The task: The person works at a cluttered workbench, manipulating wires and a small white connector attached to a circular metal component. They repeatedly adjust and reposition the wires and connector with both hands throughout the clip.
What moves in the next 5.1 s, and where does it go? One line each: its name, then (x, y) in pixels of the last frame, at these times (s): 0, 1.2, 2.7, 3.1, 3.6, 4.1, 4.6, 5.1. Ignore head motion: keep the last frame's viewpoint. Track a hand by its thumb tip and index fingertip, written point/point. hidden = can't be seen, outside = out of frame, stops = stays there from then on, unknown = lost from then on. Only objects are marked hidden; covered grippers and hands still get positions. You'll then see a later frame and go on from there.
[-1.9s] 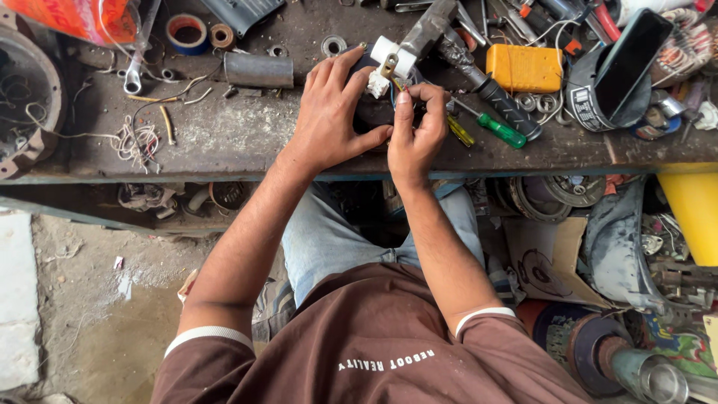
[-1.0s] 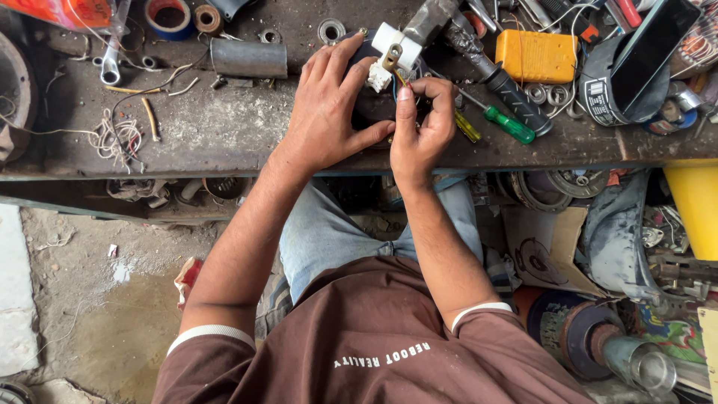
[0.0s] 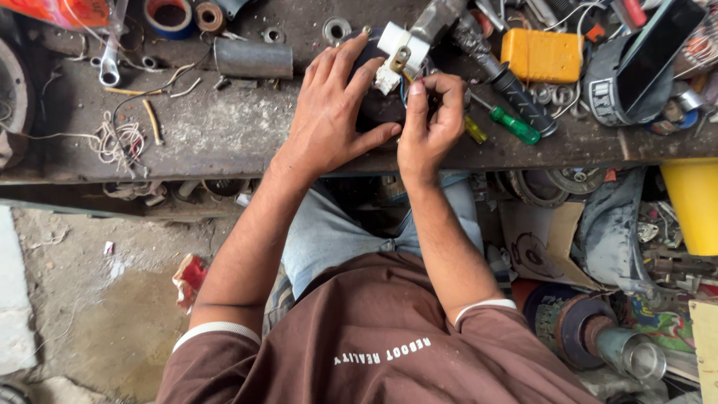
round dark motor with white capacitor, connector and wires: (389, 89) (389, 88) (389, 94) (389, 97) (402, 139) (393, 100) (393, 94) (387, 111)
left hand: (395, 130)/(377, 56) (394, 130)/(375, 57) (393, 133)/(377, 59) (396, 143)/(380, 60) (399, 195)/(387, 105) (396, 165)/(377, 80) (396, 157)/(379, 75) (372, 118)/(368, 97)
right hand: (417, 83)/(421, 87) (424, 85)/(424, 87) (419, 87)/(422, 91) (415, 91)/(419, 89) (407, 142)/(418, 138) (404, 116)/(413, 108) (403, 105)/(412, 96) (392, 121)/(401, 114)

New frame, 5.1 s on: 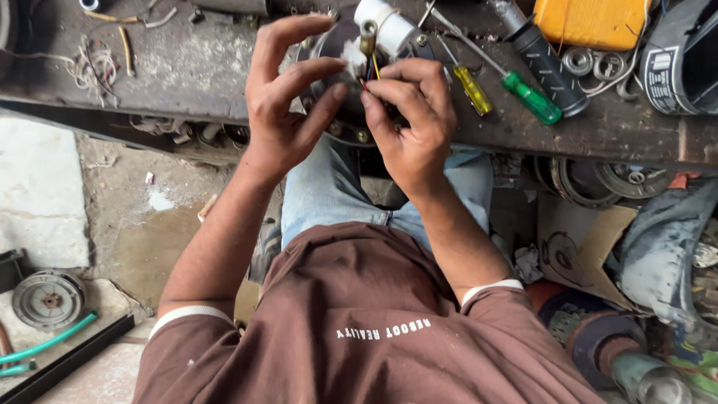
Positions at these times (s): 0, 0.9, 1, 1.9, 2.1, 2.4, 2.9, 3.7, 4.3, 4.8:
round dark motor with white capacitor, connector and wires: (361, 81) (351, 88) (352, 91) (351, 87) (353, 88) (351, 86) (355, 83) (351, 75) (349, 73) (347, 71)
left hand: (346, 88)/(338, 62) (350, 89)/(345, 64) (355, 90)/(347, 76) (338, 92)/(348, 78) (340, 82)/(343, 72) (330, 81)/(344, 66) (348, 85)/(345, 68) (334, 32)/(332, 21) (336, 33)/(329, 44) (343, 35)/(343, 38)
right hand: (367, 94)/(376, 86) (358, 91)/(368, 86) (359, 93)/(368, 88) (369, 84)/(372, 84) (368, 84)/(371, 84) (367, 80)/(371, 77) (375, 76)/(376, 75) (371, 69)/(378, 65) (358, 59)/(361, 55) (362, 63)/(365, 59)

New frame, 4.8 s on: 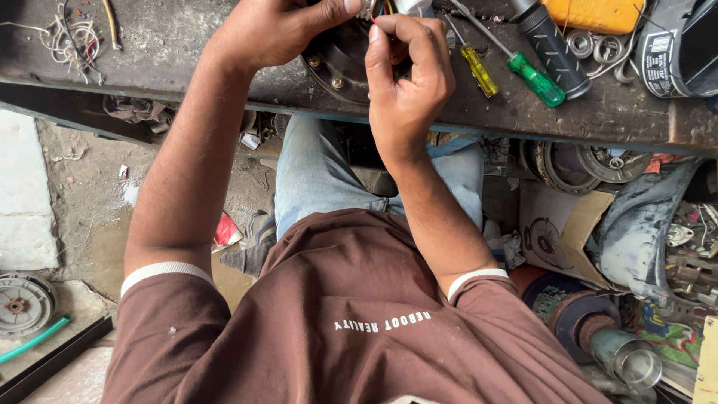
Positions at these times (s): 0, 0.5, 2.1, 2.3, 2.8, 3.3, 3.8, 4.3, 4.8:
round dark motor with white capacitor, connector and wires: (356, 40) (357, 40) (361, 43) (360, 44) (362, 45) (369, 35) stops
left hand: (351, 4)/(350, 9) (349, 8)/(354, 10) (360, 11)/(363, 9) (361, 13)/(363, 10) (363, 14)/(361, 8) (368, 24)/outside (364, 10)/outside (360, 17)/outside (361, 21)/(341, 8)
right hand: (374, 29)/(379, 23) (374, 22)/(380, 20) (372, 22)/(375, 18) (375, 29)/(382, 13) (364, 26)/(368, 37) (384, 24)/(409, 17) (387, 24)/(401, 12) (391, 21)/(398, 17) (431, 31)/(434, 24)

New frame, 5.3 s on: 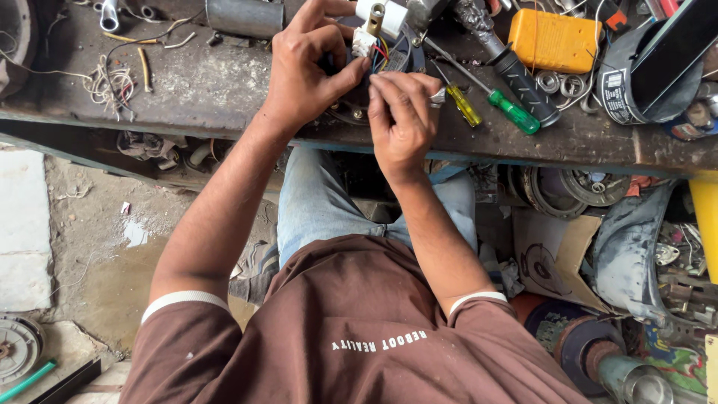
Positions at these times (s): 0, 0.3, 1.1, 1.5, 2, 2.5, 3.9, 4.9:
round dark motor with white capacitor, connector and wires: (362, 68) (363, 71) (358, 69) (359, 70) (372, 62) (380, 63) (381, 64) (373, 74)
left hand: (362, 60)/(333, 64) (382, 84)/(351, 83) (376, 81)/(367, 76) (388, 88)/(370, 77) (366, 77)/(361, 75) (391, 78)/(376, 77) (380, 81)/(377, 71) (379, 79)/(371, 74)
right hand: (371, 88)/(377, 75) (388, 87)/(403, 65) (380, 92)/(391, 88) (385, 93)/(394, 87) (389, 106)/(401, 90) (400, 75)/(420, 59) (389, 80)/(390, 65) (385, 80)/(389, 70)

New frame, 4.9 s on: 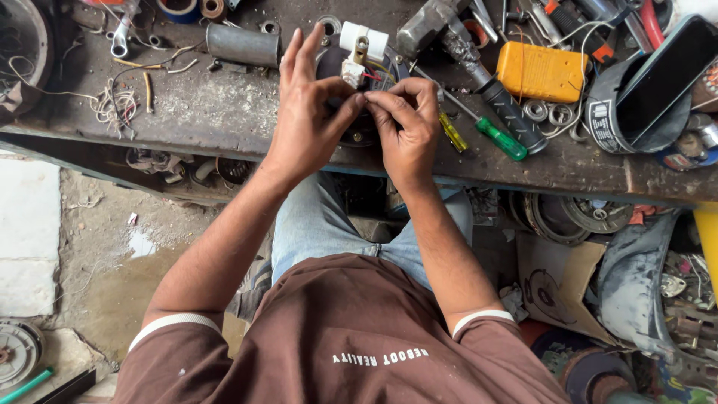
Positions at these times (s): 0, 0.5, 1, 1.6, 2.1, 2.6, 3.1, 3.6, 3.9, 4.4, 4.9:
left hand: (362, 99)/(355, 94) (356, 83)/(340, 63) (343, 71)/(340, 60) (350, 85)/(334, 58) (365, 111)/(377, 96) (370, 112)/(361, 96) (363, 95)/(357, 86) (351, 89)/(347, 79) (349, 87)/(337, 74) (350, 85)/(337, 76) (356, 104)/(354, 91)
right hand: (367, 100)/(369, 91) (374, 97)/(378, 91) (404, 91)/(410, 80) (369, 107)/(374, 87) (394, 88)/(401, 78) (378, 109)/(375, 97) (366, 110)/(370, 92) (371, 96)/(378, 92) (363, 101)/(371, 94) stops

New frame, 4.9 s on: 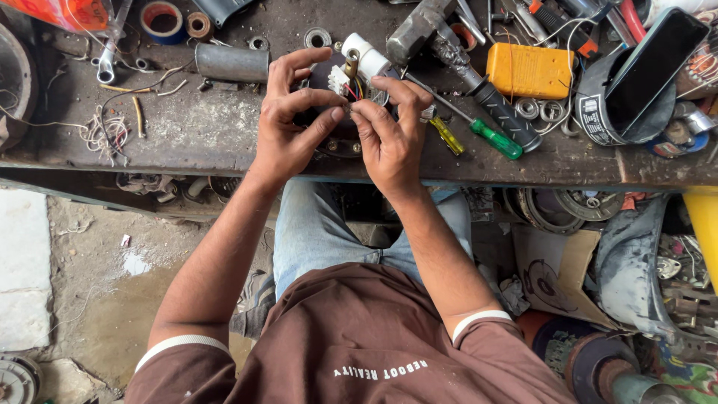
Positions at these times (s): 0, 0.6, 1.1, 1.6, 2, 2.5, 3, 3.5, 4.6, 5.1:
left hand: (345, 116)/(342, 104) (361, 117)/(350, 115) (353, 116)/(338, 111) (352, 125)/(353, 116) (324, 61)/(315, 66) (347, 109)/(335, 77) (346, 103)/(326, 82) (334, 100)/(329, 78) (355, 122)/(344, 102) (342, 113)/(343, 99)
right hand: (351, 113)/(356, 106) (364, 109)/(371, 107) (365, 109)/(371, 104) (364, 113)/(372, 106) (369, 105)/(379, 104) (377, 103)/(382, 96) (382, 98)/(388, 95) (374, 101)/(375, 94) (370, 106)/(370, 100) (373, 109)/(377, 106)

